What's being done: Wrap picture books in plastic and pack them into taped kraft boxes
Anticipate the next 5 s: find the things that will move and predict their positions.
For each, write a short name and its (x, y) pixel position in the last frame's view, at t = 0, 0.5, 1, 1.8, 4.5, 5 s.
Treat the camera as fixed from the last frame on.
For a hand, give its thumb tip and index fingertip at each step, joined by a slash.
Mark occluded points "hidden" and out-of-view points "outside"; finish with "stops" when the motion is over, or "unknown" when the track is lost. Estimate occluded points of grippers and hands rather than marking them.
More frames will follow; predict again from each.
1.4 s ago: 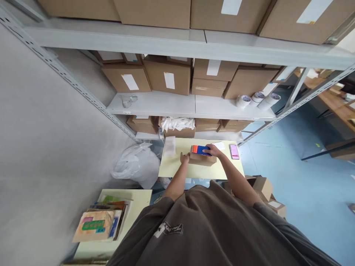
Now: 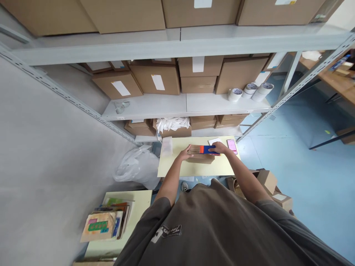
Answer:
blue and orange tape dispenser: (208, 150) (232, 151) (226, 154) (231, 159) (226, 158) (226, 158)
right hand: (209, 150)/(213, 150) (230, 152)/(234, 152) (218, 157)/(220, 154) (219, 154)/(219, 156) unknown

